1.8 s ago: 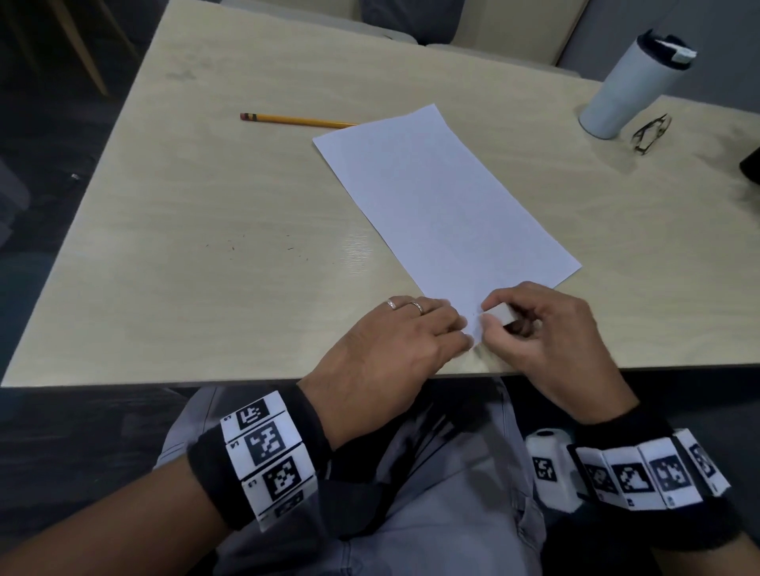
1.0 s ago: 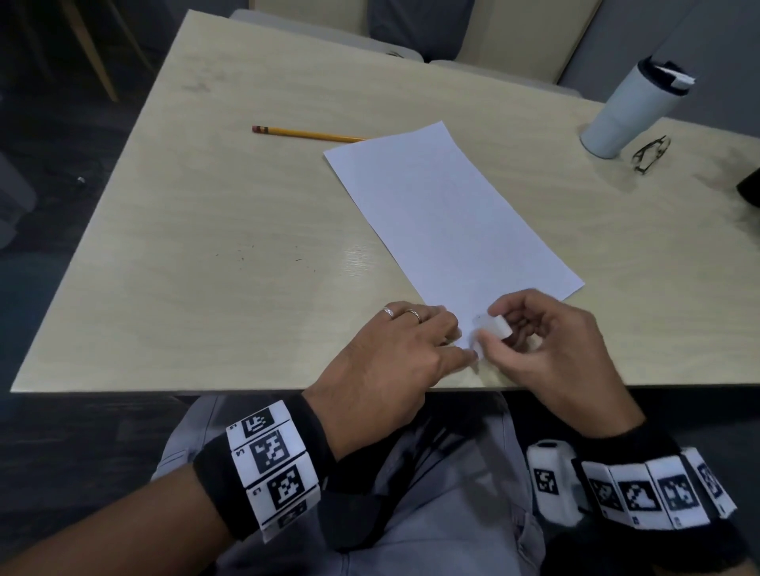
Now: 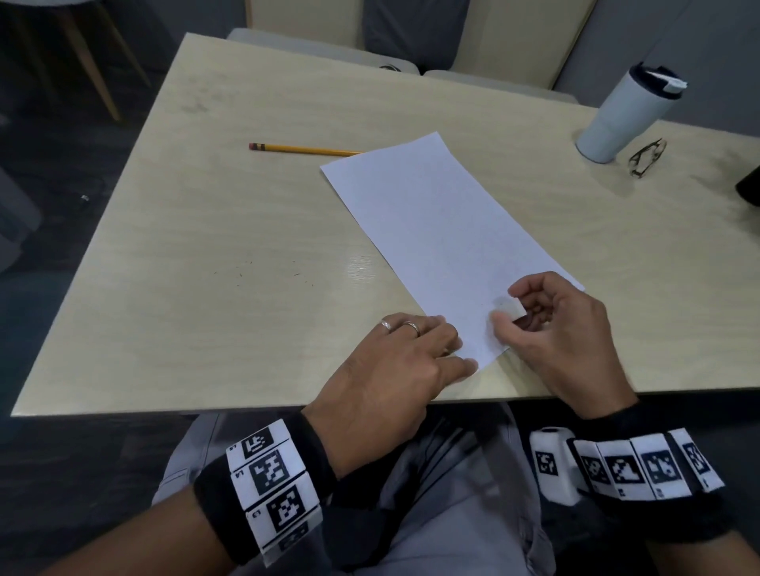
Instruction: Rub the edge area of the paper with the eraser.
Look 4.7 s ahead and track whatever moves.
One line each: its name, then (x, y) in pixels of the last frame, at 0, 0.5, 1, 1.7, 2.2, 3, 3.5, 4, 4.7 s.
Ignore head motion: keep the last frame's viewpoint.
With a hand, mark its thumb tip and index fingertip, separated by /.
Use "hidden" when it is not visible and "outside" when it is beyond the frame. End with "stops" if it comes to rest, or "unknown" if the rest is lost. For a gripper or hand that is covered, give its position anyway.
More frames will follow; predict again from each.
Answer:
white eraser: (511, 309) (489, 310) (501, 302) (486, 307) (506, 319) (529, 320) (560, 287) (556, 309) (555, 310)
white sheet of paper: (446, 238) (444, 238) (448, 240) (452, 241) (455, 242) (444, 239) (453, 241) (463, 234) (469, 231)
left hand: (402, 397)/(462, 367) (411, 397)/(465, 367) (442, 410)/(467, 351) (445, 411)/(457, 359) (446, 415)/(456, 360) (445, 414)/(451, 371) (450, 409)/(446, 371) (578, 414)/(537, 305) (481, 354)/(425, 276)
right hand: (492, 318)/(508, 300) (475, 321)/(475, 311) (486, 309)/(489, 297) (471, 317)/(473, 315) (493, 330)/(495, 329) (517, 327)/(518, 324) (546, 290)/(547, 288) (551, 305)/(548, 307) (543, 307)/(543, 311)

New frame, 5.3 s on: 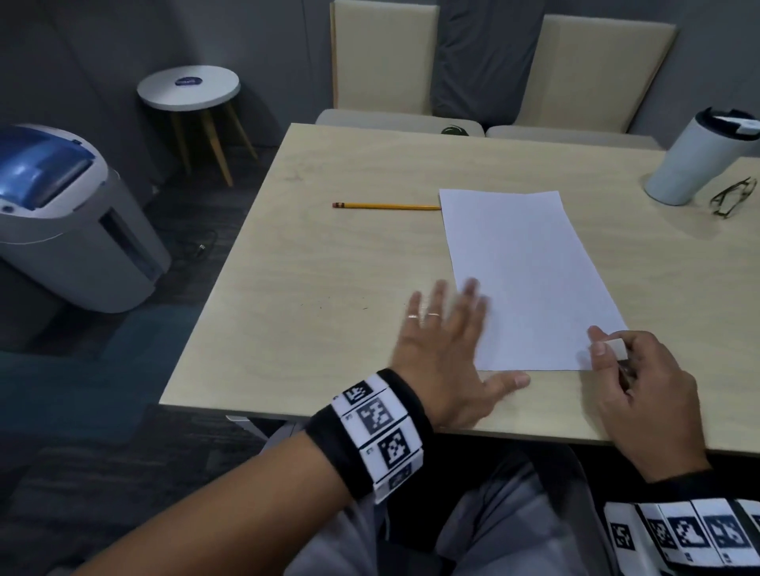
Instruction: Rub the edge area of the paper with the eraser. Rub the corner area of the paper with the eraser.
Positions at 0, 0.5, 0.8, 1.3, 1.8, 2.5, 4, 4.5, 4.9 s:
white eraser: (613, 350) (619, 350) (655, 339) (650, 338) (650, 339) (639, 345) (562, 344) (564, 340) (567, 338)
white sheet of paper: (527, 273) (534, 275) (538, 273) (549, 268) (555, 267) (550, 265) (548, 280) (544, 278) (562, 280)
left hand: (524, 378)/(478, 298) (478, 355)/(422, 290) (614, 436)/(589, 357) (534, 393)/(461, 321) (483, 372)/(408, 312) (456, 396)/(433, 324) (480, 378)/(438, 314) (544, 459)/(540, 382) (445, 363)/(391, 305)
right hand: (601, 350)/(603, 351) (606, 350)/(605, 352) (650, 329)/(639, 338) (641, 328)/(637, 335) (642, 329)/(638, 337) (633, 335)/(634, 336) (551, 348)/(549, 341) (554, 344)/(552, 334) (556, 342)/(556, 342)

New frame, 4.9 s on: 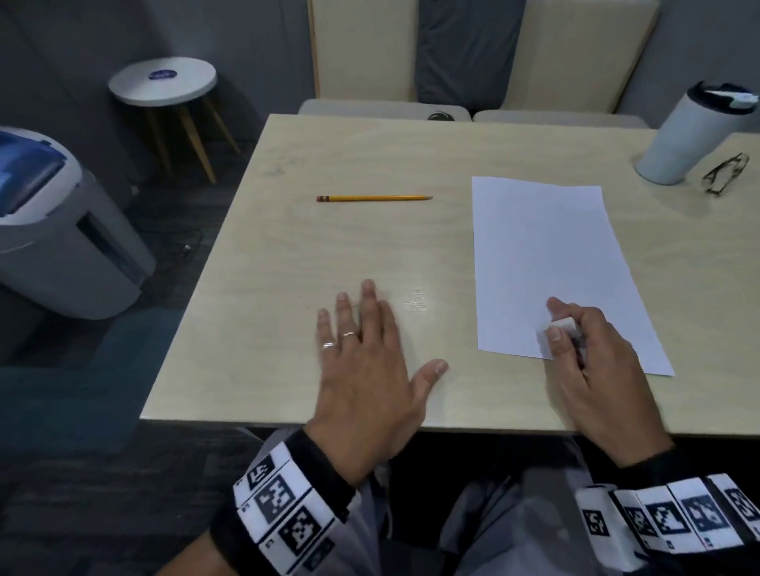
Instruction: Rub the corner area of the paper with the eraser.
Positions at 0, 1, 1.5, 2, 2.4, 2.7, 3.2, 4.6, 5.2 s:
white eraser: (564, 328) (558, 354) (542, 374) (540, 373) (536, 378) (548, 377) (556, 371) (528, 395) (537, 402)
white sheet of paper: (557, 267) (501, 276) (515, 276) (510, 276) (508, 277) (498, 278) (505, 277) (496, 292) (491, 293)
left hand: (440, 360)/(381, 301) (487, 406)/(495, 399) (504, 422)/(511, 385) (516, 424)/(508, 391) (514, 422)/(506, 395) (517, 425)/(504, 399) (510, 389)/(499, 395) (498, 356)/(478, 303) (498, 354)/(476, 301)
right hand: (553, 332)/(553, 332) (546, 363)/(548, 358) (528, 379)/(532, 385) (526, 380)/(530, 397) (520, 388)/(524, 402) (535, 384)/(539, 397) (537, 376)/(545, 389) (507, 401)/(515, 400) (517, 409)/(526, 406)

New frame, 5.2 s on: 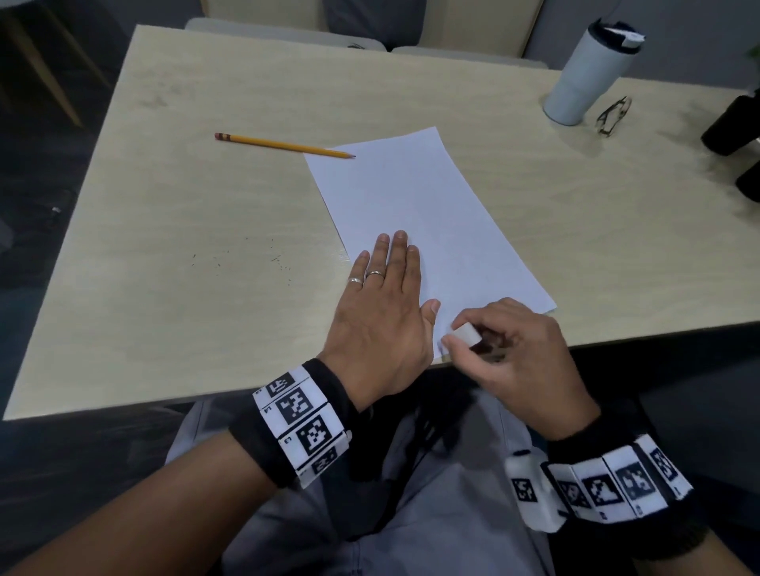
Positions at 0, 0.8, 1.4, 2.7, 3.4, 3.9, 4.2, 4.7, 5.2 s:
white eraser: (465, 335) (489, 299) (478, 294) (470, 287) (490, 288) (469, 307) (473, 308) (504, 294) (502, 289)
left hand: (428, 294)/(405, 244) (431, 296)/(406, 243) (460, 335)/(421, 240) (462, 336)/(420, 240) (462, 334)/(419, 239) (462, 336)/(417, 240) (463, 338)/(418, 240) (461, 337)/(417, 240) (456, 320)/(425, 245)
right hand: (448, 344)/(456, 340) (471, 307)/(475, 304) (462, 303)/(468, 303) (451, 296)/(456, 299) (472, 295)/(477, 296) (452, 317)/(455, 317) (458, 317)/(461, 321) (487, 301)/(488, 304) (484, 294)/(487, 292)

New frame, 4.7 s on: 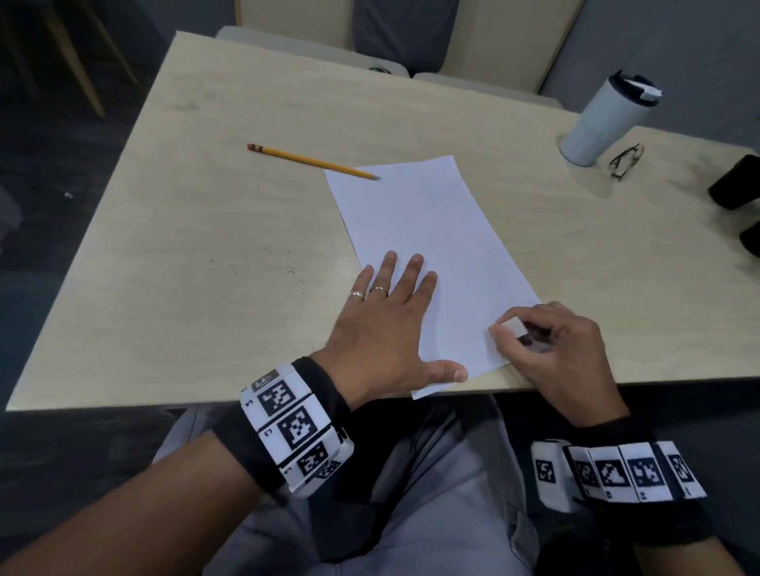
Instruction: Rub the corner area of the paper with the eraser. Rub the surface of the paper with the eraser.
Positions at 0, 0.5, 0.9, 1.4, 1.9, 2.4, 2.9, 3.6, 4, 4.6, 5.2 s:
white eraser: (513, 328) (511, 322) (481, 331) (506, 325) (498, 339) (527, 330) (540, 328) (493, 340) (507, 336) (488, 332) (480, 325)
left hand: (468, 367)/(431, 266) (465, 349)/(438, 271) (458, 359)/(446, 279) (460, 360)/(448, 278) (459, 365)/(445, 277) (460, 364)/(446, 276) (453, 363)/(440, 282) (448, 384)/(440, 286) (428, 369)/(436, 285) (434, 368)/(436, 284) (435, 369)/(436, 284)
right hand: (495, 333)/(497, 336) (492, 325)/(495, 323) (465, 338)/(469, 337) (490, 328)/(493, 333) (478, 347)/(480, 349) (508, 336)/(509, 336) (524, 323)/(522, 329) (474, 342)/(478, 333) (488, 341)/(491, 337) (472, 338)/(472, 329) (461, 330)/(462, 316)

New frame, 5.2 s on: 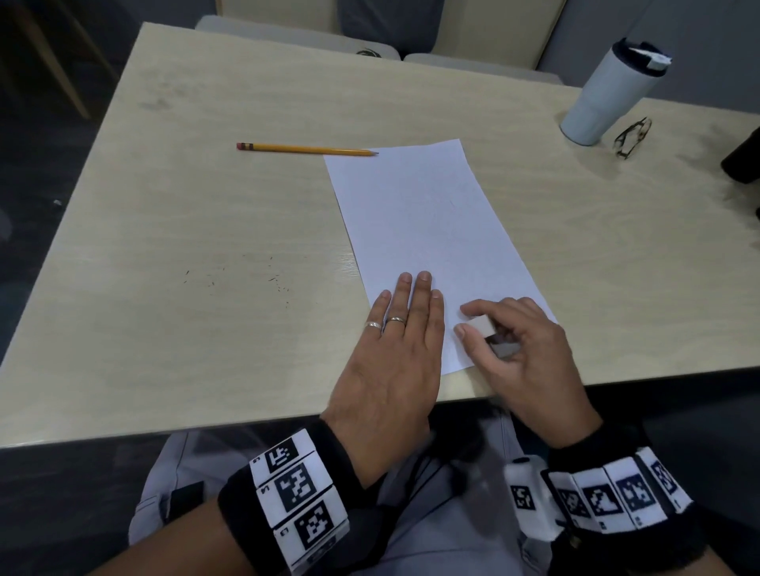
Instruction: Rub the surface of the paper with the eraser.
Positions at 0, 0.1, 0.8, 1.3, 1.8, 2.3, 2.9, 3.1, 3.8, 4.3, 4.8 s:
white eraser: (480, 327) (498, 319) (494, 314) (472, 323) (504, 301) (475, 309) (488, 319) (516, 310) (500, 328) (495, 330) (477, 343)
right hand: (459, 332)/(460, 317) (476, 326)/(480, 306) (476, 319)/(484, 304) (459, 331)/(465, 314) (486, 305)/(492, 293) (459, 311)/(462, 303) (471, 323)/(475, 315) (497, 313)/(500, 305) (481, 331)/(484, 331) (476, 333)/(476, 333) (462, 346)/(464, 345)

